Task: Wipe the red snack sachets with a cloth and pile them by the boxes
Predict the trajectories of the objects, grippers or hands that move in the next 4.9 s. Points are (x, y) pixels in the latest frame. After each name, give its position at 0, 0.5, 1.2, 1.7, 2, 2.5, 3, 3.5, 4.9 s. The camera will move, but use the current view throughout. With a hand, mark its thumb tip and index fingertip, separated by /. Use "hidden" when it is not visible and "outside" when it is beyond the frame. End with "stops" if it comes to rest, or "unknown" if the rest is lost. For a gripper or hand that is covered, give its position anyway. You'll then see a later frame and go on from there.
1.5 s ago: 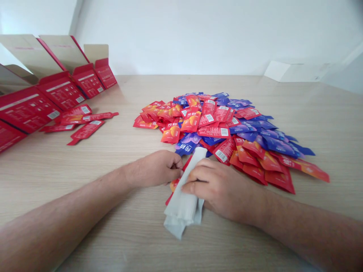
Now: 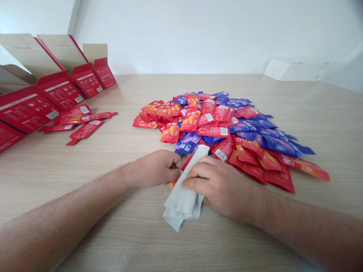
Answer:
white cloth: (186, 190) (184, 200) (184, 199) (187, 184) (186, 185) (185, 199) (186, 189) (185, 193) (185, 198)

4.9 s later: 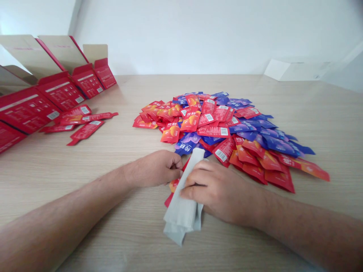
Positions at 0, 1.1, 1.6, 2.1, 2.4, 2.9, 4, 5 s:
white cloth: (185, 199) (185, 198) (186, 186) (183, 201) (184, 192) (182, 209) (184, 203) (181, 187)
red snack sachet: (177, 182) (177, 182) (175, 181) (177, 182) (176, 182) (177, 182) (177, 183) (169, 172)
left hand: (178, 176)/(178, 179) (177, 175)/(179, 179) (179, 175)/(178, 179) (178, 174)/(178, 178) (179, 174)/(178, 178) (181, 173)/(178, 177) (179, 175)/(178, 178) (167, 169)/(161, 169)
right hand: (190, 196)/(182, 194) (191, 195)/(183, 193) (192, 190)/(184, 187) (189, 199)/(181, 197) (190, 194)/(182, 192) (188, 206)/(180, 203) (190, 198)/(182, 196) (193, 183)/(178, 181)

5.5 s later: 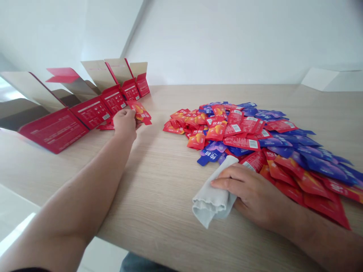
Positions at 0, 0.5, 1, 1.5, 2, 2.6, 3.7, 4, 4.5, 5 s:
white cloth: (216, 193) (218, 194) (217, 192) (225, 191) (222, 188) (223, 189) (224, 191) (226, 189) (225, 201) (226, 188)
red snack sachet: (139, 113) (134, 121) stops
red snack sachet: (197, 140) (197, 140) (200, 139) (193, 154) (203, 185) (203, 186) (203, 187) (203, 187) (204, 189) (203, 186)
left hand: (135, 113)/(135, 114) (158, 120)/(158, 121) (198, 141)/(193, 138) (199, 151)/(196, 149) (215, 180)/(216, 182) (218, 177)/(217, 181) stops
right hand: (229, 191)/(211, 188) (230, 190)/(213, 188) (229, 189)/(213, 187) (235, 187)/(221, 184) (229, 189)/(219, 185) (230, 192)/(221, 189) (230, 194)/(222, 191) (232, 194)/(222, 190) (231, 196)/(223, 194) (232, 193)/(224, 189)

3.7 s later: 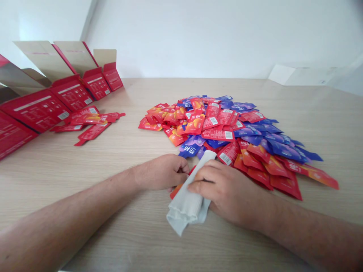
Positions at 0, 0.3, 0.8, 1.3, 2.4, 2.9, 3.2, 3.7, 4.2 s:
white cloth: (190, 195) (192, 193) (189, 208) (192, 191) (190, 204) (190, 195) (191, 194) (189, 202) (191, 193)

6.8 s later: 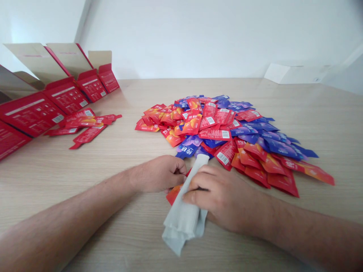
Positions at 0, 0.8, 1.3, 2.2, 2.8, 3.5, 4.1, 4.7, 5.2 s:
white cloth: (186, 206) (187, 196) (186, 210) (186, 206) (187, 200) (185, 210) (187, 199) (187, 200) (185, 207)

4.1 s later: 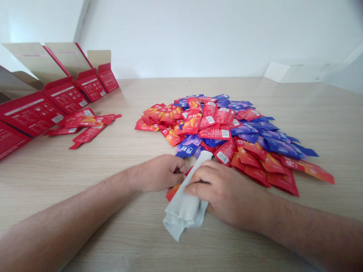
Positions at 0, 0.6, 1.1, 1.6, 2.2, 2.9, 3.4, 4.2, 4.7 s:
white cloth: (187, 198) (187, 200) (185, 206) (186, 201) (186, 209) (186, 206) (187, 198) (185, 208) (187, 197)

